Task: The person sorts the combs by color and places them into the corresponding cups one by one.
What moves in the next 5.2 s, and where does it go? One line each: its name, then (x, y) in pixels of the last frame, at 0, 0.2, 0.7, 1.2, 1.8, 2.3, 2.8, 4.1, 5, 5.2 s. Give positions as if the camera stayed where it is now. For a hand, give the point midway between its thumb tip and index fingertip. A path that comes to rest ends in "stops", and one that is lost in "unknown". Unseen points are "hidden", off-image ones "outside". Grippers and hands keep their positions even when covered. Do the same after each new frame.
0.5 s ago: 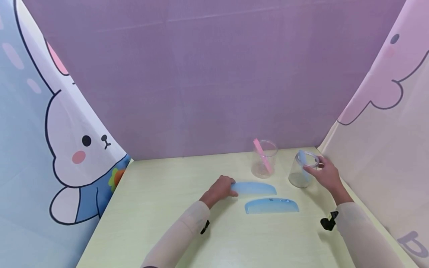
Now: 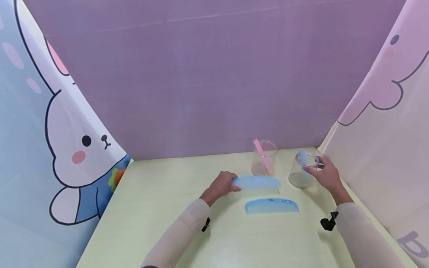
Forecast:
light blue comb: (256, 182) (258, 178) (264, 166) (272, 162) (280, 159) (287, 155) (298, 153) (299, 150) (304, 164) (304, 164)
left hand: (238, 185) (240, 181) (246, 172) (253, 168) (262, 162) (273, 151) (286, 147) (287, 142) (278, 174) (273, 179)

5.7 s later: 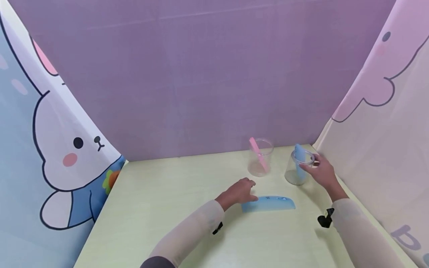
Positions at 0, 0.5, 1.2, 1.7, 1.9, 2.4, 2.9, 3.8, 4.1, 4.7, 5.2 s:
blue comb with dark marks: (268, 203) (269, 203) (269, 204) (269, 202) (269, 201) (269, 197) (272, 182) (277, 160) (282, 158) (289, 153) (297, 153)
left hand: (255, 193) (249, 207) (247, 208) (249, 205) (249, 204) (250, 199) (252, 185) (259, 166) (263, 158) (276, 148) (287, 145)

